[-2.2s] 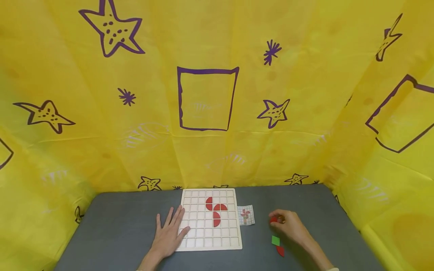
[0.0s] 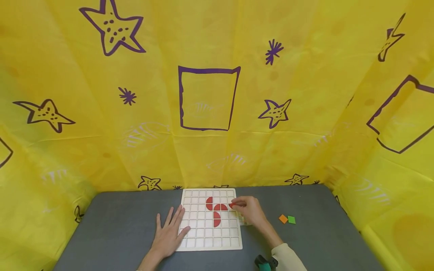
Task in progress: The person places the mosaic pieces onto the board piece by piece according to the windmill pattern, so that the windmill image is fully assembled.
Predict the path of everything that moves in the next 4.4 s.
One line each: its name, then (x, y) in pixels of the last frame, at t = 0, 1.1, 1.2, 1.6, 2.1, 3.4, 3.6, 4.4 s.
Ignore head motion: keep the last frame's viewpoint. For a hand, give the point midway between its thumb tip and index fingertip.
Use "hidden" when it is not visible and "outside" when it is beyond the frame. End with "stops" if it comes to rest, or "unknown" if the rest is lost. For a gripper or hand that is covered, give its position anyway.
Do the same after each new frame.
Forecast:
red quarter-circle mosaic piece: (232, 205) (217, 207) (216, 208) (211, 212) stops
right hand: (229, 207) (214, 209) (212, 210) (208, 212) (206, 214) (221, 208) (233, 210) (263, 222)

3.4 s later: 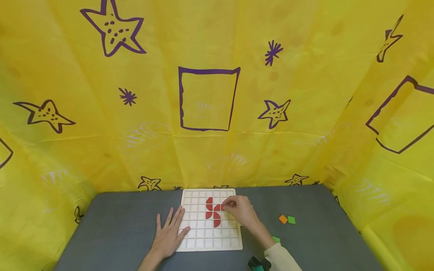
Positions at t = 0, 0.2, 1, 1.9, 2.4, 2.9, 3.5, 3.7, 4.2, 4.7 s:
red quarter-circle mosaic piece: (281, 251) (281, 251) (281, 251) (281, 252) (281, 249) (282, 248) (280, 229) (279, 223) (271, 216) (263, 213)
right hand: (221, 209) (233, 210) (263, 222) (279, 251) (279, 256) (279, 252) (280, 233) (279, 227) (271, 217) (263, 215)

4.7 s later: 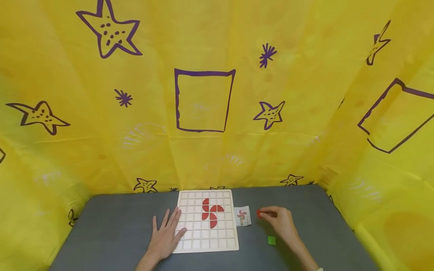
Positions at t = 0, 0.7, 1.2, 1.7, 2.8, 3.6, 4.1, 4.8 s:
red quarter-circle mosaic piece: (258, 213) (243, 214) (227, 212) (212, 211) (198, 216) stops
right hand: (259, 215) (242, 215) (225, 212) (210, 212) (195, 216) (194, 216) (196, 216) (199, 211)

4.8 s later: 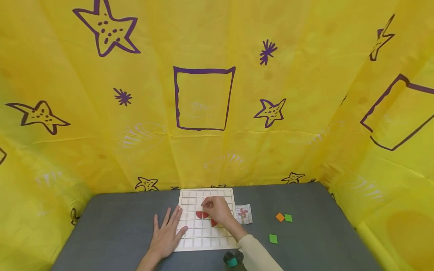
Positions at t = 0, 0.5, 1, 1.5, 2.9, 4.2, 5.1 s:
right hand: (200, 209) (207, 208) (199, 214) (194, 217) (198, 216) (232, 212) (265, 236)

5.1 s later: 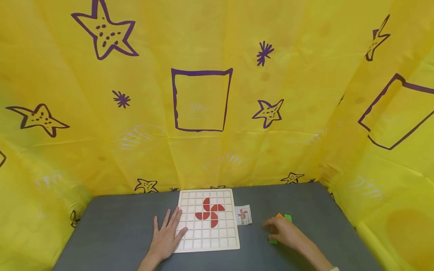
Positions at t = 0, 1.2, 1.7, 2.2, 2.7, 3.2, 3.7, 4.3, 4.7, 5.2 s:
green square mosaic piece: (273, 241) (272, 238) (264, 229) (252, 220) (242, 218) (231, 217) (217, 222) (205, 224) stops
right hand: (265, 236) (269, 241) (261, 229) (252, 220) (240, 217) (229, 216) (215, 221) (204, 225) stops

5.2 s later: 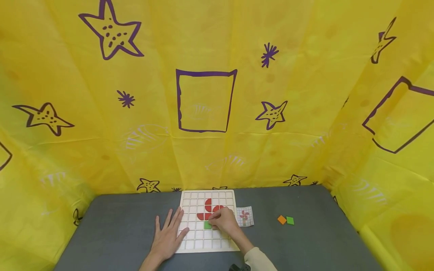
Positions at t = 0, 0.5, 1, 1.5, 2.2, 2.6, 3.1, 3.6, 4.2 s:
right hand: (205, 225) (208, 220) (219, 211) (240, 205) (266, 212) (273, 216) (278, 221) stops

